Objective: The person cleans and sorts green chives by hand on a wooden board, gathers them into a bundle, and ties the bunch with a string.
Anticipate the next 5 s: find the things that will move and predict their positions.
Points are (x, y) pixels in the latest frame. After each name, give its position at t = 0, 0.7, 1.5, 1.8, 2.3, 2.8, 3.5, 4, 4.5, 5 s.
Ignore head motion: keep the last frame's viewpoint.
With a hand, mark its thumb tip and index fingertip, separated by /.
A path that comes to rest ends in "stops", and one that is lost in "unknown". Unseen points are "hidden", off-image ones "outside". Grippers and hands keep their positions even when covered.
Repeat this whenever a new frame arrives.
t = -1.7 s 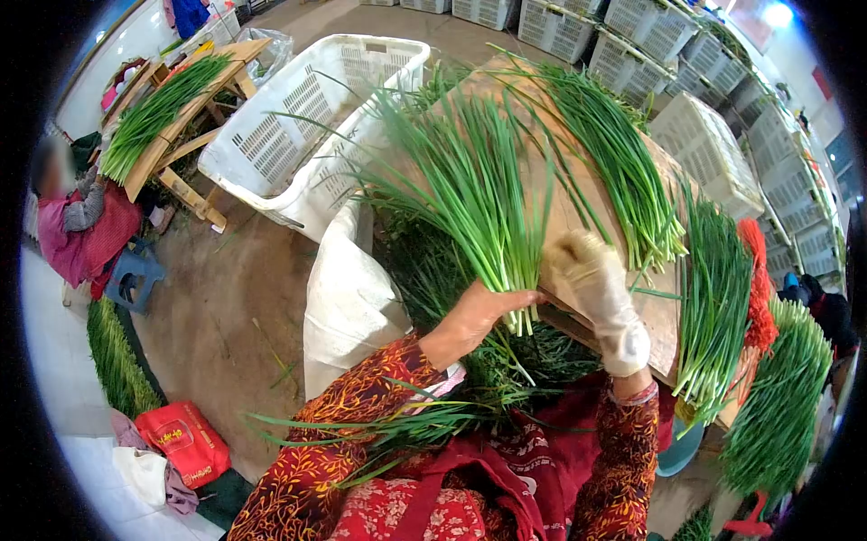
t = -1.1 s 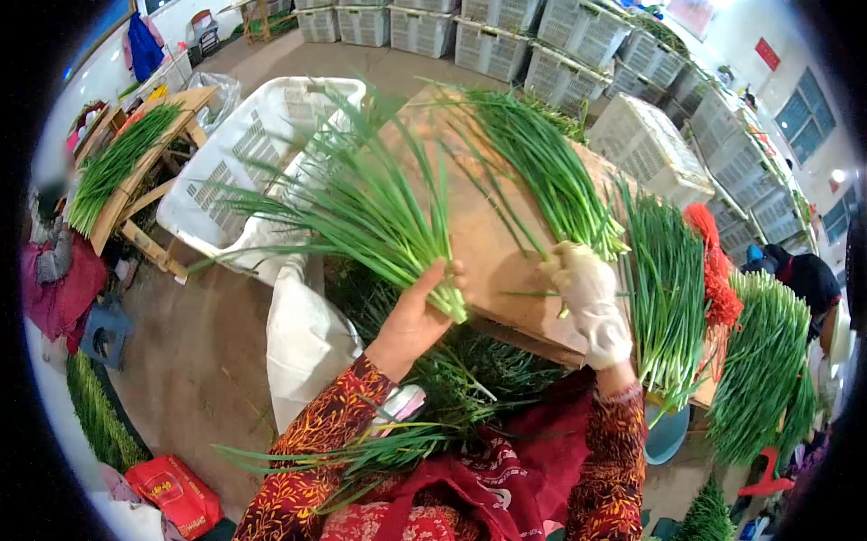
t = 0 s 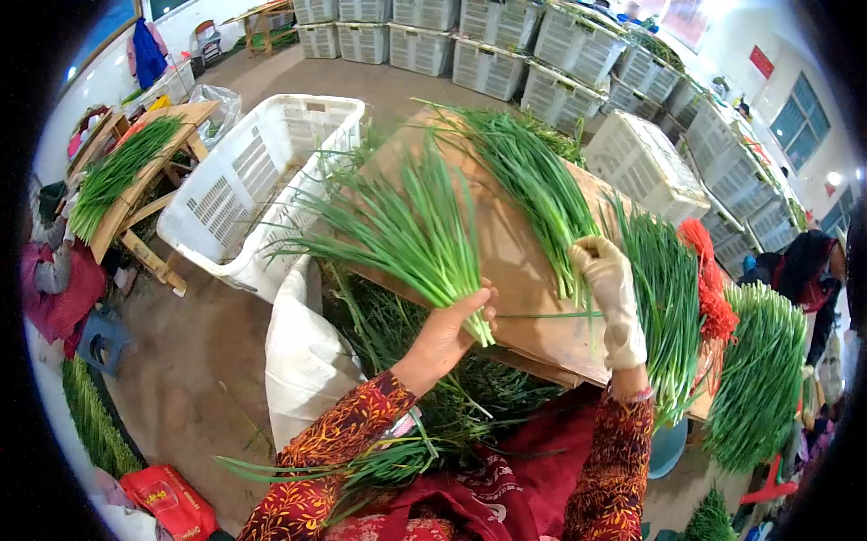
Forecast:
bunch of green chives: (423, 246) (409, 244) (342, 240) (373, 243) (422, 248) (407, 253) (397, 252) (430, 246) (424, 247) (412, 246)
left hand: (481, 293)/(488, 284) (461, 289)/(473, 285) (393, 247)/(398, 239) (421, 269)/(428, 259) (481, 304)/(485, 290) (470, 302)/(481, 298) (464, 298)/(469, 293) (496, 299)/(502, 292) (479, 297)/(492, 293) (473, 294)/(483, 286)
right hand: (574, 250)/(578, 248) (546, 285)/(555, 280) (472, 434)/(468, 424) (555, 317)/(560, 312) (498, 313)/(500, 315) (489, 316)/(491, 309) (550, 281)/(561, 274) (516, 306)/(521, 298) (485, 333)/(485, 327) (488, 296)/(501, 283)

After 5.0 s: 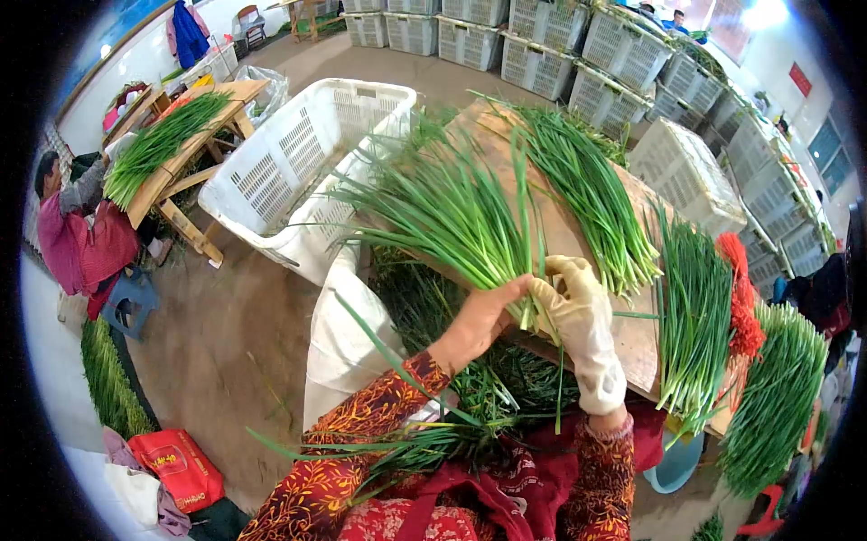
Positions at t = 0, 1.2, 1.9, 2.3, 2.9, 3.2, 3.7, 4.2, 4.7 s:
bunch of green chives: (467, 230) (493, 250) (742, 253) (715, 329) (716, 324) (717, 323) (718, 325) (713, 309) (699, 318)
left hand: (523, 281)/(532, 275) (567, 313)/(573, 292) (764, 346)/(763, 333) (714, 372)/(712, 376) (715, 371)/(712, 373) (725, 380)/(721, 383) (724, 383)/(722, 389) (727, 385)/(729, 376) (696, 442)/(692, 444)
right hand: (539, 283)/(552, 272) (564, 317)/(584, 287) (595, 464)/(594, 450) (676, 446)/(660, 445) (691, 444)/(679, 442) unknown

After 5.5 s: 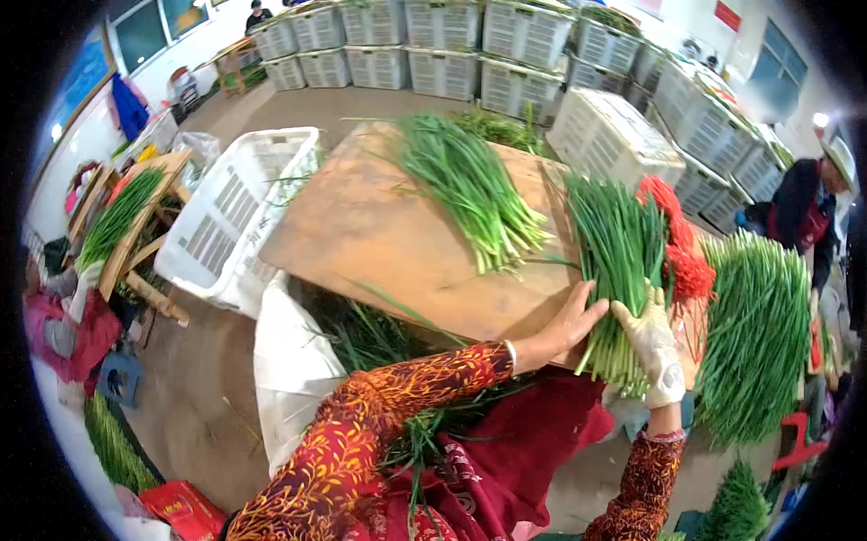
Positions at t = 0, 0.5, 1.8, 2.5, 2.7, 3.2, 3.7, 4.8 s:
bunch of green chives: hidden hidden hidden hidden (397, 263) (262, 237) (247, 241) (309, 262)
left hand: (603, 304)/(590, 284) (397, 368)/(418, 362) (383, 267)/(406, 261) (385, 280)/(404, 275) (384, 275)/(405, 277) (301, 242)/(307, 237) (299, 249)/(311, 244) (355, 275)/(373, 275)
right hand: (615, 308)/(651, 281) (490, 256)/(504, 235) (441, 275)/(454, 243) (395, 287)/(402, 292) (403, 304)/(410, 303) (421, 257)/(427, 253) (448, 257)/(451, 254) (391, 271)/(404, 281)

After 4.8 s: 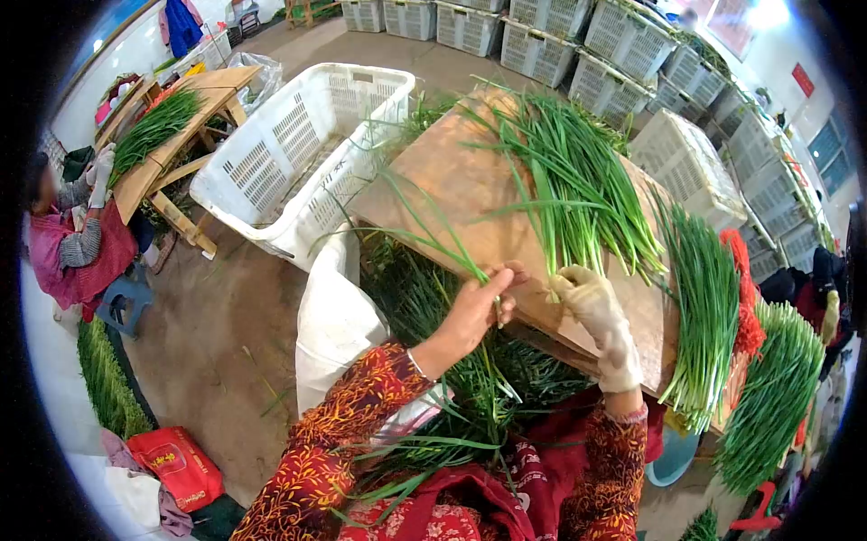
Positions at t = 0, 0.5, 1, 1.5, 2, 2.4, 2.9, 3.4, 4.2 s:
bunch of green chives: (444, 237) (475, 253) (466, 228) (463, 232) (392, 174) (491, 232) (500, 241) (506, 243) (473, 221)
left hand: (508, 269)/(521, 271) (531, 283)/(534, 279) (487, 245)/(489, 244) (510, 259)/(530, 259) (442, 189)/(459, 195) (533, 270)/(539, 271) (543, 286)/(538, 288) (537, 285)/(535, 294) (520, 265)/(527, 266)
right hand: (551, 274)/(553, 285) (541, 290)/(539, 285) (534, 377)/(528, 384) (527, 298)/(523, 299) (512, 368)/(519, 345) (569, 279)/(576, 283) (552, 310)/(545, 323) (544, 298)/(542, 297) (603, 259)/(605, 263)

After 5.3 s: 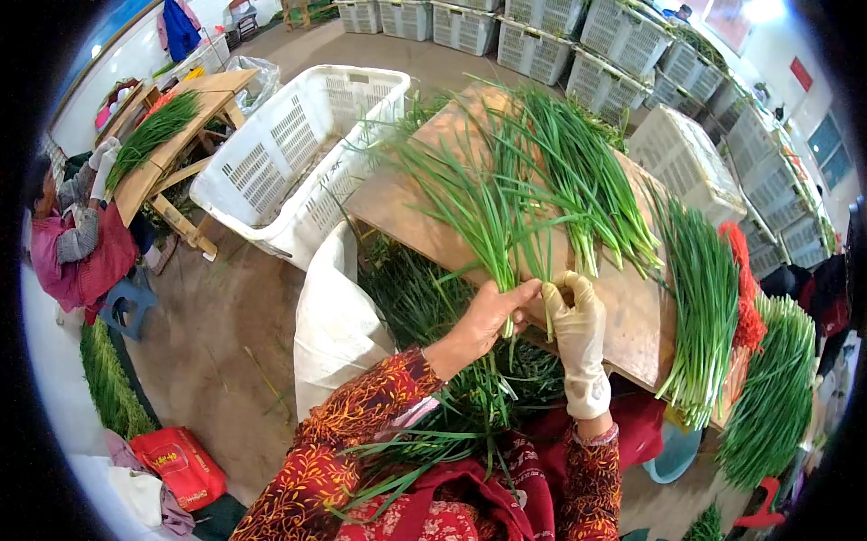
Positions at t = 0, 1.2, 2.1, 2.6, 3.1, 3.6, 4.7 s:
bunch of green chives: (481, 233) (464, 242) (274, 207) (433, 247) (461, 257) (463, 248) (350, 203)
left hand: (535, 286)/(534, 292) (518, 297)/(521, 294) (340, 184)/(356, 188) (491, 281)/(492, 284) (522, 298)/(516, 301) (503, 291)/(509, 294) (414, 206)/(419, 204)
right hand: (543, 289)/(550, 288) (522, 299)/(535, 275) (510, 357)/(521, 345) (528, 314)/(519, 326) (552, 309)/(553, 306) (519, 325)/(504, 339) (452, 363)/(454, 354)

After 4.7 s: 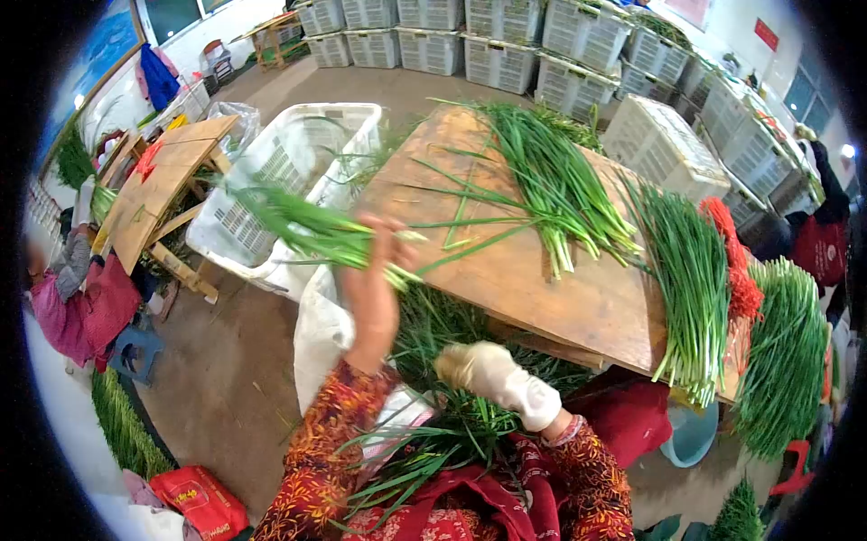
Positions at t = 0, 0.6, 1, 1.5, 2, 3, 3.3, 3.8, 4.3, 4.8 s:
bunch of green chives: (322, 233) (417, 249) (444, 255) (435, 254) (435, 255) (427, 258) (430, 264) (348, 226) (435, 254) (449, 252)
left hand: (378, 229)/(384, 227) (484, 269)/(490, 265) (509, 288)/(515, 285) (494, 276)/(499, 272) (496, 282)/(501, 278) (504, 302)/(498, 300) (488, 296)/(495, 297) (389, 218)/(401, 218) (500, 283)/(511, 278) (515, 288)/(524, 281)
right hand: (442, 371)/(445, 363) (609, 246)/(615, 240) (613, 242)/(620, 244) (609, 292)/(610, 306) (634, 236)/(625, 243) (497, 290)/(504, 281) (503, 286)/(511, 283) (491, 395)/(494, 386) (594, 253)/(599, 250) (612, 267)/(617, 262)

